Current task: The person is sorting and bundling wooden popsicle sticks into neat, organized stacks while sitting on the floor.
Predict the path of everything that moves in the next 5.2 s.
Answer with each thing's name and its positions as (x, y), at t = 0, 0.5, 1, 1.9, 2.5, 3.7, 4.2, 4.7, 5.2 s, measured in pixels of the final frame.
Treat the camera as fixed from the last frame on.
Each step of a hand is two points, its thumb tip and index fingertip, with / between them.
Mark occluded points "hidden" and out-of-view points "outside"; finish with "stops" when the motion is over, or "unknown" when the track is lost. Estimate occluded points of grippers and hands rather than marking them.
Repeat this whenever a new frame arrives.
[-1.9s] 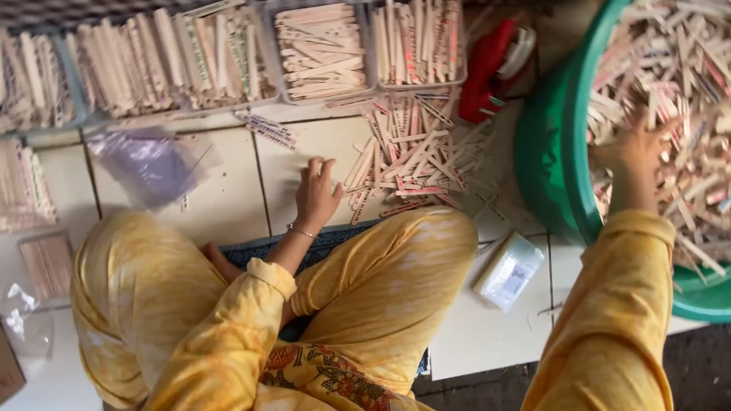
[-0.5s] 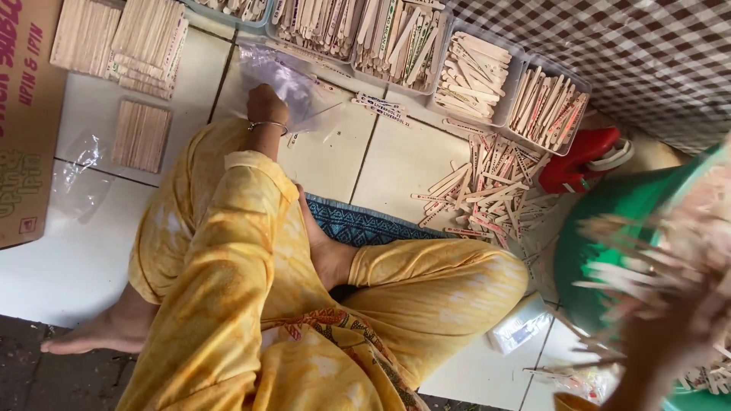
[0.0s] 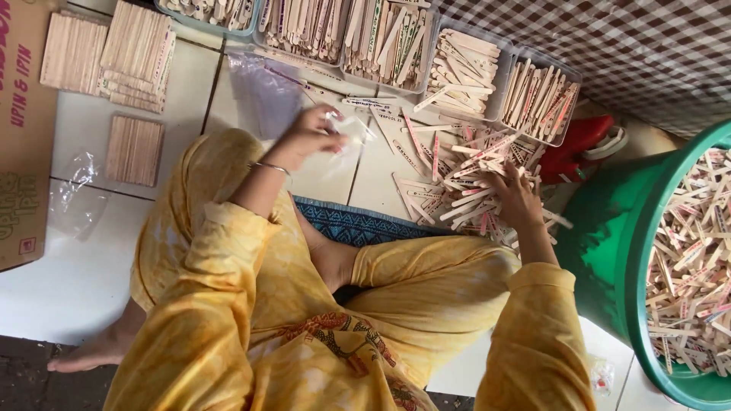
bundle of printed wooden popsicle sticks: hidden hidden hidden hidden hidden (483, 163) (455, 150) (506, 159) (497, 179)
small clear plastic bag: (343, 139) (347, 159) (351, 173) (360, 143) (345, 125) (351, 127) (346, 132) stops
left hand: (346, 137)/(339, 118) (363, 110)/(374, 96) (345, 102)/(348, 99) (380, 153)/(391, 125) (369, 169)/(367, 126) (372, 170)/(378, 133) (419, 179)/(422, 151) (435, 189)/(443, 132) (479, 214)/(495, 171)
right hand: (497, 203)/(485, 172) (396, 144)/(415, 121) (434, 113)/(435, 99) (474, 207)/(493, 151) (474, 212)/(491, 157) (491, 192)/(503, 174) (453, 184)/(479, 160) (500, 184)/(515, 177) (487, 180)/(512, 180)

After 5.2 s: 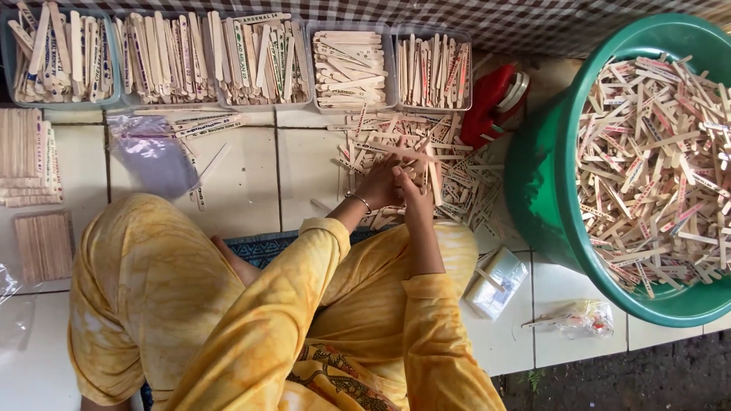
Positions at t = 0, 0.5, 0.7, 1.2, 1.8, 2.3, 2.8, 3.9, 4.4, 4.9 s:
bundle of printed wooden popsicle sticks: (411, 166) (403, 164) (384, 141) (340, 145) (305, 169) (356, 194) (337, 201) (324, 190) (316, 175) (334, 179)
left hand: (407, 205)/(408, 158) (399, 186)/(396, 176) (395, 171)/(394, 161) (371, 146)/(359, 144) (328, 183)/(319, 169) (359, 215)/(360, 190) (355, 204)/(353, 193) (344, 190)/(338, 183) (327, 159)/(323, 160) (352, 184)/(343, 173)
right hand: (397, 171)/(428, 162) (509, 177)/(483, 173) (440, 169)/(451, 157) (360, 199)/(382, 162) (330, 205)/(341, 203) (403, 156)/(401, 156) (314, 200)/(308, 189) (303, 208)/(309, 173) (338, 209)/(342, 174) (354, 191)/(356, 177)

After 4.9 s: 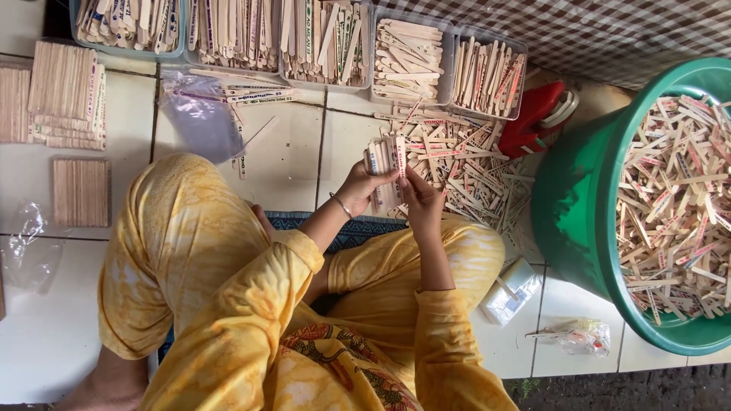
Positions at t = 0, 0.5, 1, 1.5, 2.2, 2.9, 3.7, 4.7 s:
bundle of printed wooden popsicle sticks: (386, 169) (326, 218) stops
left hand: (406, 176)/(396, 164) (350, 217)/(340, 211) (339, 219)/(330, 214) (334, 217)/(327, 212) (338, 215)/(329, 209) (340, 216)/(332, 209) (340, 214)/(332, 207) (332, 207)/(328, 199)
right hand: (403, 184)/(406, 170) (345, 225)/(344, 208) (330, 226)/(333, 211) (331, 222)/(338, 211) (332, 218)/(338, 213) (335, 219)/(340, 213) (331, 217)/(337, 214) (322, 229)/(336, 218)

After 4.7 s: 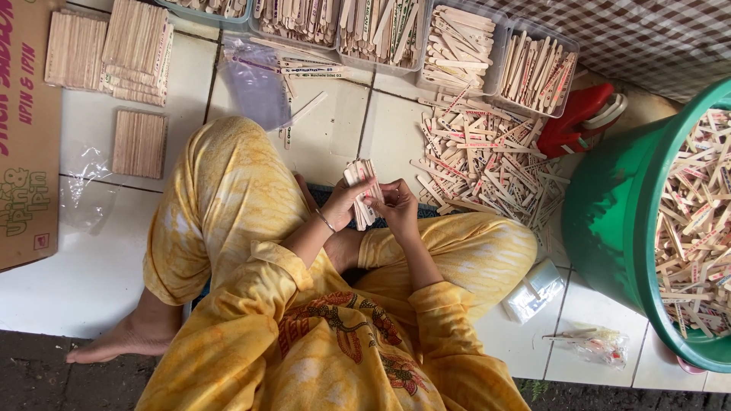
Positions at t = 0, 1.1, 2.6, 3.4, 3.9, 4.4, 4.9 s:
left hand: (374, 182)/(370, 175) (383, 184)/(374, 181) (377, 186)/(368, 183) (382, 189)/(375, 187) (382, 185)/(373, 187) (381, 190)/(375, 187) (379, 192)/(369, 191)
right hand: (365, 200)/(379, 191) (380, 190)/(395, 186) (377, 197)/(395, 191) (381, 190)/(400, 184) (387, 188)/(408, 184) (379, 196)/(400, 186) (381, 198)/(403, 185)

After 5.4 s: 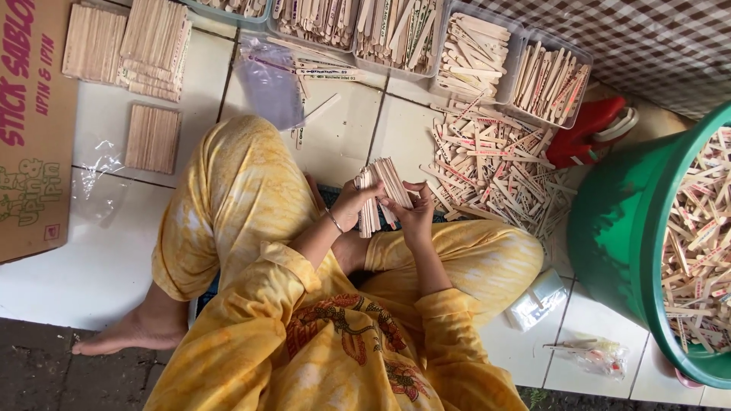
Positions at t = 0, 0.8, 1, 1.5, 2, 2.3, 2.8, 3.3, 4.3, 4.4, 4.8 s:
bundle of printed wooden popsicle sticks: (380, 193) (384, 186) (387, 186) (395, 185) (394, 186) (396, 184) (396, 184) (397, 183) (456, 160) stops
left hand: (383, 184)/(379, 192) (382, 180)/(379, 186) (385, 189)/(381, 185) (391, 187)/(387, 185) (388, 189)/(382, 187) (391, 189)/(386, 187) (387, 188)/(386, 186) (392, 186)/(389, 184) (439, 166)/(438, 159) (442, 165)/(440, 157) (444, 161)/(442, 149)
right hand: (383, 198)/(406, 188) (385, 195)/(406, 181) (387, 195)/(407, 183) (392, 194)/(418, 183) (389, 194)/(416, 180) (396, 191)/(423, 182) (397, 192)/(424, 182) (387, 195)/(418, 178) (454, 172)/(491, 162) stops

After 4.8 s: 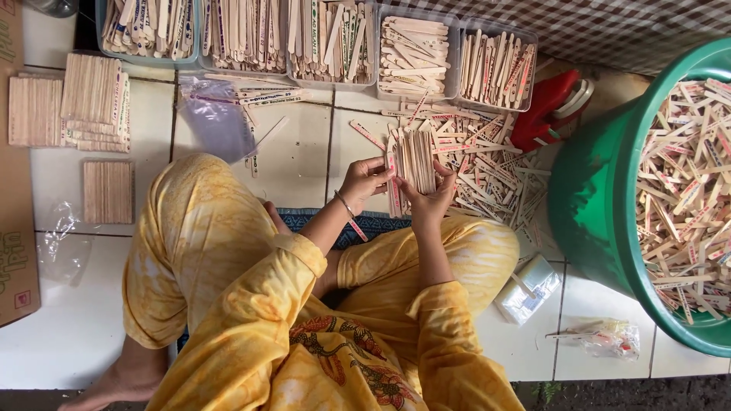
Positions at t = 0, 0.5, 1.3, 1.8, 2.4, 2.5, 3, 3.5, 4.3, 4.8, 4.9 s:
bundle of printed wooden popsicle sticks: (411, 166) (407, 169) (360, 175) (312, 164) (329, 169) (327, 168) (329, 173) (335, 170) (341, 172) (329, 165) (325, 165)
popsicle stick with pink print: (358, 229) (358, 229) (358, 229) (358, 229) (357, 223) (358, 216) (381, 140) (401, 134) hidden hidden hidden
left hand: (396, 170)/(394, 157) (393, 173)/(390, 160) (356, 161)/(355, 160) (314, 141)/(313, 150) (332, 186)/(325, 148) (332, 186)/(324, 148) (334, 194)/(328, 154) (338, 192)/(334, 153) (340, 193)/(337, 154) (330, 189)/(329, 144) (327, 190)/(328, 144)
right hand: (402, 179)/(441, 164) (395, 182)/(432, 165) (362, 197)/(381, 168) (316, 189)/(321, 148) (347, 224)/(353, 209) (357, 220)/(361, 212) (384, 150)/(383, 138) (394, 137)/(399, 132) (359, 154)/(352, 152) (344, 153)/(348, 130) (337, 156)/(340, 130)

